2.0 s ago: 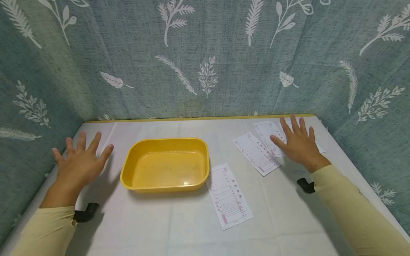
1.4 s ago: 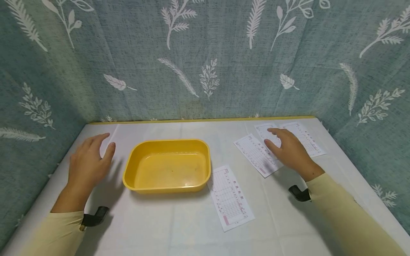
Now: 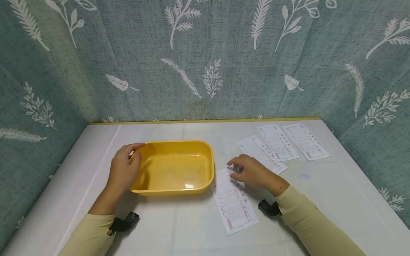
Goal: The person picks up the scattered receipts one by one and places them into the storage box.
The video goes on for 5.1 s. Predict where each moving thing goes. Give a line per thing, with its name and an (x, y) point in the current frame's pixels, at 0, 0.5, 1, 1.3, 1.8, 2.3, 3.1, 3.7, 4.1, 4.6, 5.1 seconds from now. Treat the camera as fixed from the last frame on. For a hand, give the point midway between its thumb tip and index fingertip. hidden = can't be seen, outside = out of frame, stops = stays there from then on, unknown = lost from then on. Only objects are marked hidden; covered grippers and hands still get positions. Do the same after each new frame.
white receipt with red print: (234, 201) (234, 201) (235, 201) (234, 201) (235, 201) (235, 201) (235, 201) (238, 199) (240, 194) (242, 183) (244, 170)
right hand: (224, 170) (224, 173) (225, 176) (225, 177) (225, 177) (225, 177) (225, 177) (228, 172) (234, 173) (237, 162) (240, 152)

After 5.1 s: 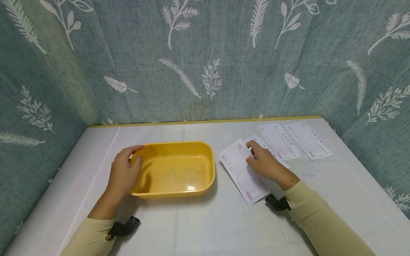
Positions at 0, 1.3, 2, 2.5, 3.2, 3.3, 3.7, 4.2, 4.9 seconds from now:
white receipt with red print: (245, 171) (242, 165) (235, 167) (229, 170) (220, 169) (219, 169) (212, 166) (204, 166) (194, 169)
right hand: (241, 152) (241, 147) (234, 150) (226, 152) (215, 152) (214, 151) (209, 148) (199, 151) (190, 155)

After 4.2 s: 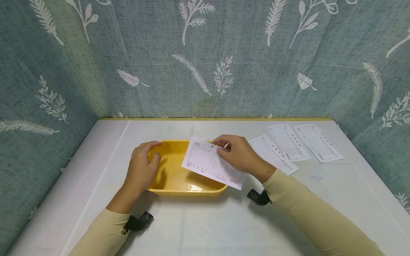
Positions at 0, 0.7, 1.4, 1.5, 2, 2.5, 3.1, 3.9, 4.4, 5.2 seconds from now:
white receipt with red print: (214, 163) (203, 166) (199, 168) (197, 169) (195, 172) (194, 173) (193, 174) stops
right hand: (209, 148) (201, 152) (194, 154) (193, 155) (189, 158) (188, 159) (189, 161) (187, 165) (186, 165) (202, 154)

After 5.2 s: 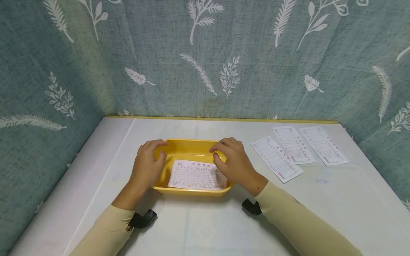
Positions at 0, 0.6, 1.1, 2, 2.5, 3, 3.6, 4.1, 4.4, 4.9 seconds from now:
right hand: (207, 154) (221, 154) (230, 152) (247, 143) (253, 142) (257, 143) (261, 144) (264, 145) stops

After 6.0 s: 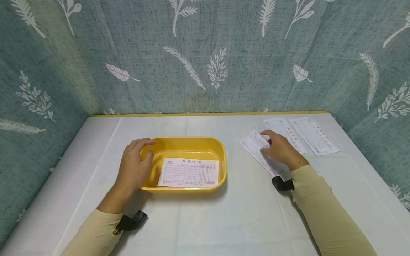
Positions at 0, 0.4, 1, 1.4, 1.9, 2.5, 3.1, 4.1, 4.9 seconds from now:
white receipt with red print: (263, 154) (263, 153) (261, 152) (260, 151) (258, 150) (257, 147) (254, 144) (248, 136) (240, 137)
right hand: (255, 142) (255, 140) (255, 138) (254, 137) (254, 136) (253, 132) (253, 129) (250, 123) (243, 124)

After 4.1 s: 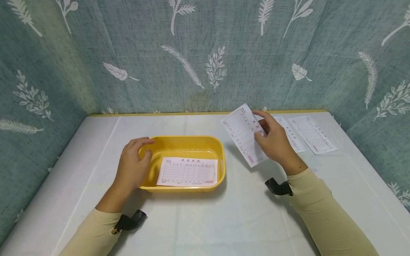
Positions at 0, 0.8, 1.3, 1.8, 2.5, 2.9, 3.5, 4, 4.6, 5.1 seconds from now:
white receipt with red print: (247, 135) (239, 136) (233, 138) (223, 140) (208, 149) (200, 150) (195, 154) (192, 158) (191, 159) (191, 162)
right hand: (249, 122) (241, 123) (237, 126) (228, 132) (212, 138) (201, 139) (194, 142) (188, 145) (184, 148) (184, 152)

